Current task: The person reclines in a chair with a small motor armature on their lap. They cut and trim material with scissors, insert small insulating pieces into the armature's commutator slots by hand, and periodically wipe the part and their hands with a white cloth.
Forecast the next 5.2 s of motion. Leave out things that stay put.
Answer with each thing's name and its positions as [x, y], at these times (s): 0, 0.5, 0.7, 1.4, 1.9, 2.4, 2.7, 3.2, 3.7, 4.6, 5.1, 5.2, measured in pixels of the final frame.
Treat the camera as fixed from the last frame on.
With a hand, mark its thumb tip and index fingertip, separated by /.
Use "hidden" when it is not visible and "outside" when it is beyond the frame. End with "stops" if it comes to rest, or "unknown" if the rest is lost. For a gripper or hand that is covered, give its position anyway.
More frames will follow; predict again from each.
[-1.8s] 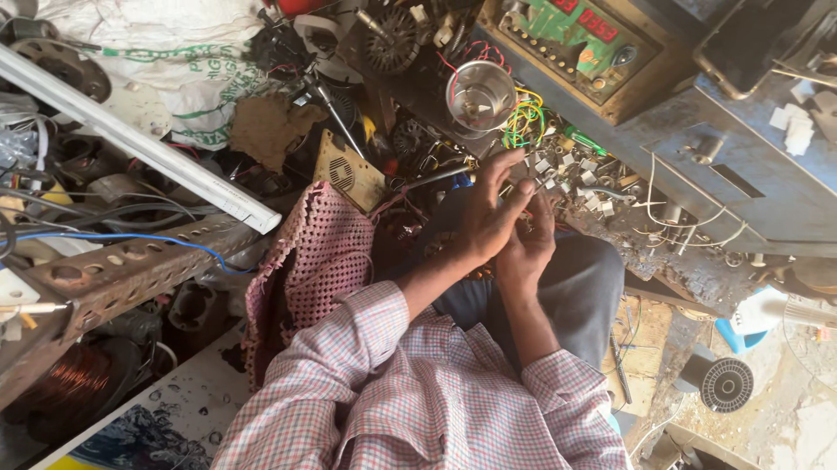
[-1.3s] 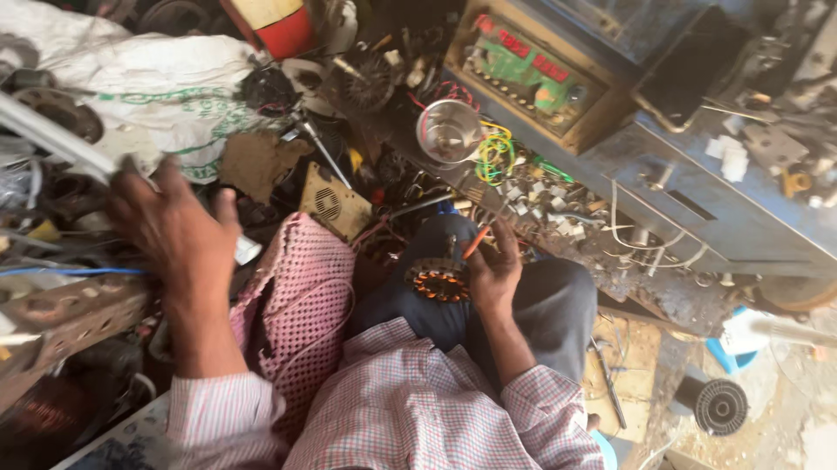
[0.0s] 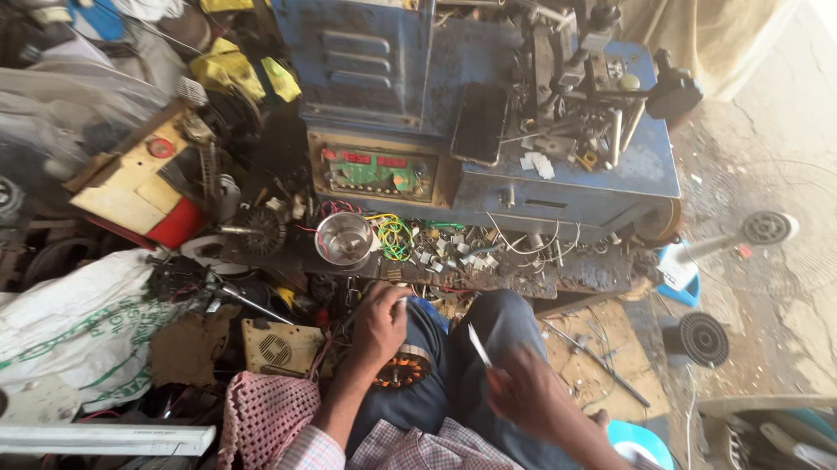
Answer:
copper-wound motor armature: [402, 368] [402, 368] [402, 368] [402, 368] [402, 368] [403, 367] [392, 374] [389, 375] [386, 374] [388, 375] [389, 370] [390, 382]
orange-handled scissors: [485, 359] [508, 447] outside outside outside hidden hidden hidden hidden hidden hidden hidden
small white insulating piece: hidden [430, 326] [426, 330] [439, 341] [439, 338] [397, 316] [384, 381] [386, 378] [389, 375] [390, 380] hidden hidden
left hand: [405, 300]/[411, 292] [427, 330]/[425, 322] [421, 334]/[421, 327] [433, 338]/[423, 325] [437, 338]/[422, 322] [393, 315]/[391, 307] [383, 383]/[378, 378] [387, 384]/[386, 380] [386, 380]/[387, 378] [391, 377]/[380, 356] [386, 374]/[378, 358] [384, 381]/[374, 365]
right hand: [495, 393]/[500, 368] [470, 385]/[468, 371] [432, 341]/[437, 331] [443, 348]/[443, 343] [444, 344]/[445, 336] [412, 373]/[408, 345] [409, 389]/[401, 366] [400, 388]/[397, 365] [396, 384]/[396, 367] [396, 387]/[397, 367] [392, 382]/[394, 364] [395, 389]/[393, 365]

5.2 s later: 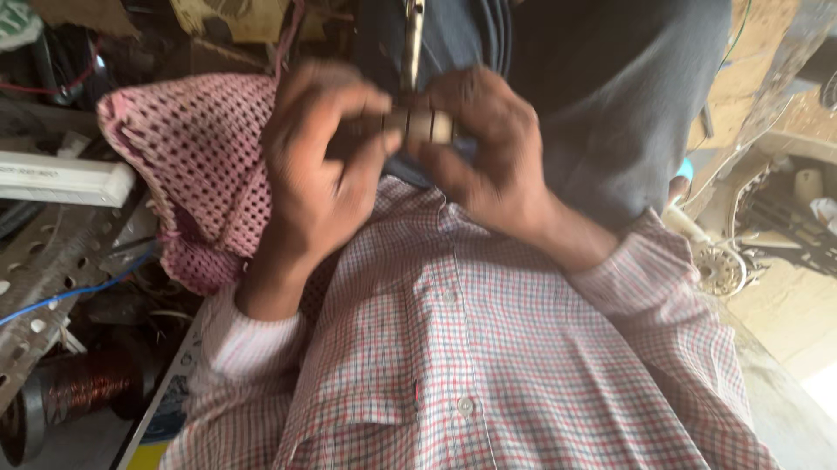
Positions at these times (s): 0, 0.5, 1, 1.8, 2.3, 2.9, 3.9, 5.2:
copper-wound motor armature: [408, 127] [401, 105] [409, 113] [421, 130] [427, 101] [439, 132] stops
orange-handled scissors: hidden hidden hidden hidden hidden [574, 257] [512, 126] [556, 269]
small white insulating piece: hidden hidden hidden hidden hidden hidden [516, 21] [532, 55]
left hand: [396, 125]/[377, 102] [382, 139]/[389, 124] [397, 129]/[394, 92] [460, 106]/outside unknown
right hand: [415, 146]/[417, 102] [416, 126]/[403, 96] [433, 137]/[419, 89] [415, 140]/[416, 103] [414, 126]/[412, 87] [577, 291]/[573, 261] [489, 169]/[508, 84] [549, 77]/[553, 57]

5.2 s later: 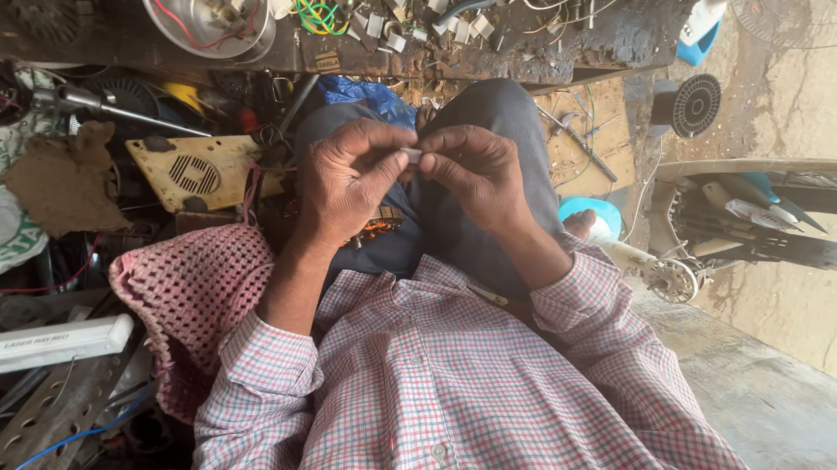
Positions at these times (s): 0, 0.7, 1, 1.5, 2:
copper-wound motor armature: [377, 223] [377, 223] [377, 223] [357, 220] [344, 225]
small white insulating piece: [411, 154] [420, 154] [416, 154] [341, 134] [337, 232]
left hand: [405, 155]/[407, 135] [417, 159]/[398, 137] [414, 159]/[392, 132] [342, 141]/[335, 128] [337, 240]/[334, 233]
right hand: [428, 164]/[426, 152] [429, 162]/[432, 150] [428, 163]/[427, 154] [368, 228]/[358, 189] [365, 235]/[349, 206]

